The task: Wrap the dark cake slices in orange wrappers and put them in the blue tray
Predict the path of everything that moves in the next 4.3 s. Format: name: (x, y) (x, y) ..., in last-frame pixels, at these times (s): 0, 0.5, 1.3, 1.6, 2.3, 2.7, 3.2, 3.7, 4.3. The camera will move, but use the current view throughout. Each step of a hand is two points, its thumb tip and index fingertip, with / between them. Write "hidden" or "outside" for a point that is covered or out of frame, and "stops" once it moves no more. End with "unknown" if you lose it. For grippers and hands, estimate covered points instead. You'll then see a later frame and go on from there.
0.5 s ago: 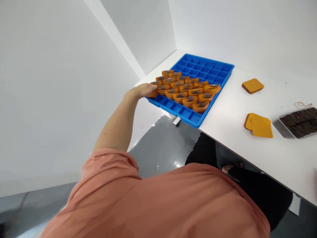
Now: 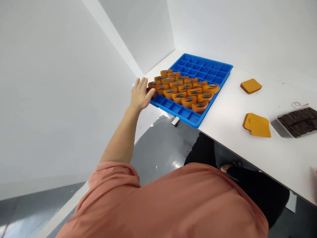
dark cake slice: hidden hidden hidden hidden (314, 117) (309, 120) outside (315, 123) outside
left hand: (154, 88)/(149, 79) (163, 93)/(156, 80) (244, 133)/(245, 131) (240, 132)/(241, 131) (241, 133)/(239, 132) (241, 133)/(239, 132) (241, 131)/(239, 129) (241, 131)/(238, 129) (250, 127)/(253, 127)

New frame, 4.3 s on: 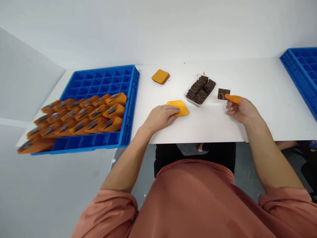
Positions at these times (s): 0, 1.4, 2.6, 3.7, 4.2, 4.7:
dark cake slice: (224, 95) (203, 122) (183, 124) (177, 130) hidden hidden
orange wrapper: (178, 108) (174, 124) (178, 127) (176, 131) (59, 141) (56, 140)
left hand: (176, 115)/(181, 113) (179, 128)/(180, 124) (180, 129)/(180, 129) (177, 133)/(177, 127) (52, 142)/(56, 141) (43, 145)/(49, 141)
right hand: (225, 99)/(229, 98) (205, 123)/(204, 121) (190, 124)/(186, 120) (188, 127)/(184, 128) (186, 134)/(182, 133) (196, 132)/(196, 127)

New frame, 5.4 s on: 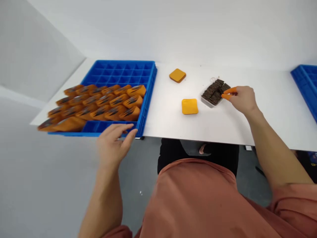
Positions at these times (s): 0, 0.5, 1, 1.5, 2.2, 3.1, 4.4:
dark cake slice: hidden hidden (222, 89) (225, 91) (236, 105) (229, 123) (228, 126)
left hand: (135, 129)/(133, 126) (157, 133)/(159, 131) (161, 133)/(163, 133) (179, 120)/(178, 116) (187, 114)/(187, 110) (185, 108)/(186, 108) (184, 105)/(186, 105)
right hand: (223, 96)/(223, 94) (217, 95)/(219, 96) (223, 89)/(224, 91) (226, 90)/(234, 89) (238, 106)/(244, 107) (232, 123)/(235, 122) (232, 125)/(235, 124)

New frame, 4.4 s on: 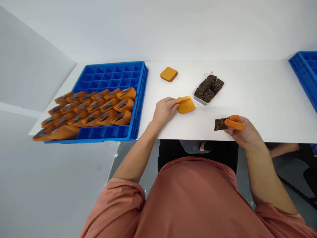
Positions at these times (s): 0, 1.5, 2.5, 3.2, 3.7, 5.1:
dark cake slice: (221, 124) (195, 115) (193, 117) (194, 117) (196, 118) (191, 130)
orange wrapper: (183, 100) (192, 118) (191, 118) (194, 117) (195, 119) (196, 120)
left hand: (178, 104)/(180, 105) (192, 121)/(191, 121) (186, 121)/(187, 118) (188, 123)/(184, 108) (191, 128)/(193, 115) (189, 132)/(187, 122)
right hand: (225, 123)/(229, 122) (198, 120)/(198, 118) (204, 117)/(200, 118) (205, 118)/(202, 117) (204, 119)/(200, 119) (207, 129)/(200, 129)

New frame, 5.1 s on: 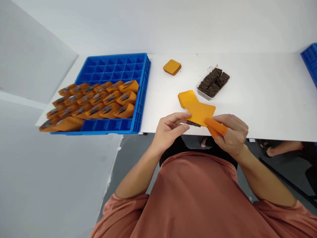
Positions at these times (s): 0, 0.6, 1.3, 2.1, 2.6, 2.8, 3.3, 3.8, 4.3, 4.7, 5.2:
orange wrapper: (201, 114) (199, 114) (197, 114) (195, 115) (194, 116) (194, 116) (192, 117) (194, 117) (195, 117) (195, 124) (141, 128)
left hand: (192, 125)/(190, 116) (191, 125)/(189, 116) (191, 127)/(188, 117) (190, 128)/(187, 118) (191, 128)/(187, 118) (190, 128)/(186, 118) (184, 120)/(183, 120) (189, 124)/(189, 125) (188, 120)/(187, 120) (192, 127)/(192, 124) (137, 127)/(142, 127)
right hand: (211, 124)/(203, 123) (210, 125)/(201, 123) (208, 123)/(200, 122) (204, 123)/(197, 121) (202, 124)/(197, 122) (201, 122)/(197, 120) (203, 121)/(198, 120) (204, 121)/(199, 119) (205, 120)/(201, 118) (203, 124)/(198, 124) (200, 134)/(197, 133)

